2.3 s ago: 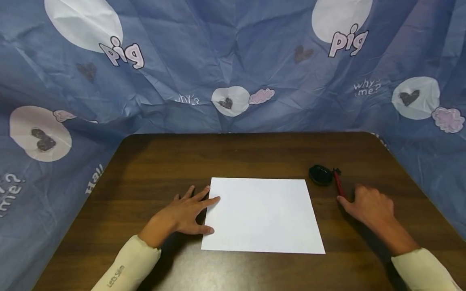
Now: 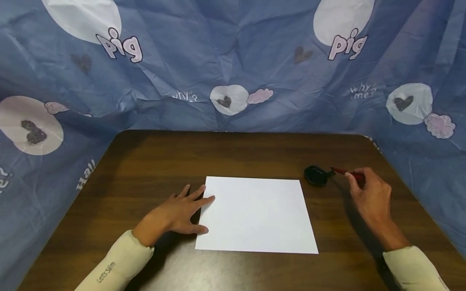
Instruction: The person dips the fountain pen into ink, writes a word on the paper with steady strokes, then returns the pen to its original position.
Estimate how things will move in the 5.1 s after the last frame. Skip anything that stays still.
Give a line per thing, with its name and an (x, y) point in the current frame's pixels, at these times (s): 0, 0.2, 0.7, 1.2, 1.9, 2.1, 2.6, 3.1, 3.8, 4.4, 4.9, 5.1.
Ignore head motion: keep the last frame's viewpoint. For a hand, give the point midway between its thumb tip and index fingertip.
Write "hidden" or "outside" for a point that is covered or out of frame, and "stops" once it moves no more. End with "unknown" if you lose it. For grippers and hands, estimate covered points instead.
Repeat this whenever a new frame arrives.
red fountain pen: (352, 175) (351, 177) (348, 179) (349, 179) (351, 179) (350, 184) (349, 179) (349, 183) (343, 180) (336, 178) (332, 174) (333, 174)
right hand: (344, 172) (339, 173) (333, 172) (330, 177) (331, 175) (331, 176) (329, 175) (329, 176) (325, 176) (318, 176) (314, 173) (314, 173)

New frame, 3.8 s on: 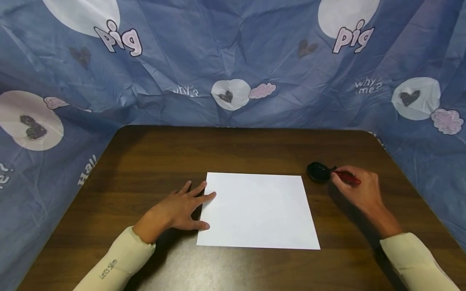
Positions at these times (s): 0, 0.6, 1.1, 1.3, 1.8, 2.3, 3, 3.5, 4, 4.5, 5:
red fountain pen: (347, 177) (339, 175) (335, 170) (336, 170) (336, 169) (340, 168) (335, 164) (324, 162) (309, 160) (289, 160) (274, 161)
right hand: (328, 173) (320, 173) (317, 170) (317, 169) (317, 167) (319, 165) (314, 160) (304, 157) (289, 157) (272, 158) (258, 160)

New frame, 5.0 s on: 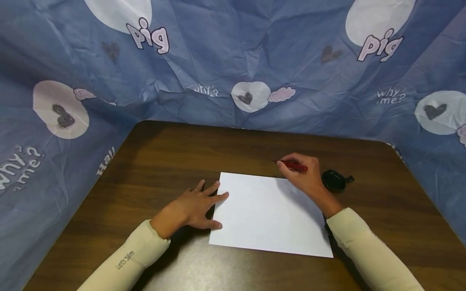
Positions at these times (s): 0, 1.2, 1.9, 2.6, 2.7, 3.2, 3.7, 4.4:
red fountain pen: (292, 166) (264, 179) (259, 185) (257, 187) (257, 187) (258, 187) (260, 186) (266, 186)
right hand: (276, 163) (249, 179) (245, 185) (244, 189) (244, 189) (245, 189) (247, 189) (252, 189)

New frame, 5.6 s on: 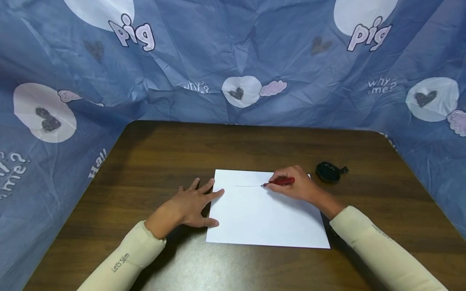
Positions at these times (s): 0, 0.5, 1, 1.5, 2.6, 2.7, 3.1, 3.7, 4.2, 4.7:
red fountain pen: (280, 182) (290, 182) (300, 182) (307, 178) (272, 169) (273, 168) (269, 172) stops
right hand: (264, 184) (273, 185) (282, 185) (288, 180) (257, 170) (257, 168) (255, 173) stops

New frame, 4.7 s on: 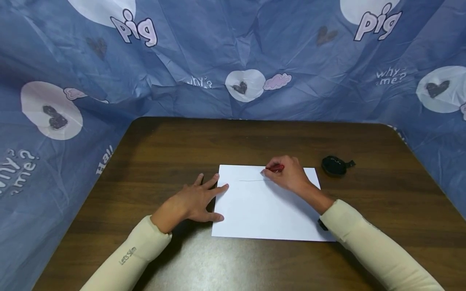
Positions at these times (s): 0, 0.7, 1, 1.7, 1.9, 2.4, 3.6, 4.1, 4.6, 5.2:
red fountain pen: (275, 167) (273, 171) (272, 172) (272, 177) (272, 179) (270, 184) (259, 204) (254, 211) (261, 193) (274, 174)
right hand: (260, 170) (260, 173) (258, 174) (257, 179) (257, 180) (256, 185) (245, 203) (239, 211) (245, 191) (261, 174)

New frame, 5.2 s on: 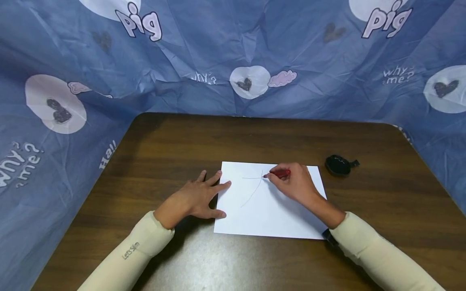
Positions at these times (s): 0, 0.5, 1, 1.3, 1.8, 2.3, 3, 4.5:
red fountain pen: (278, 173) (277, 174) (277, 176) (277, 176) (278, 179) (282, 184) (294, 196) (311, 204)
right hand: (265, 173) (263, 175) (263, 176) (263, 176) (264, 178) (267, 184) (278, 194) (294, 201)

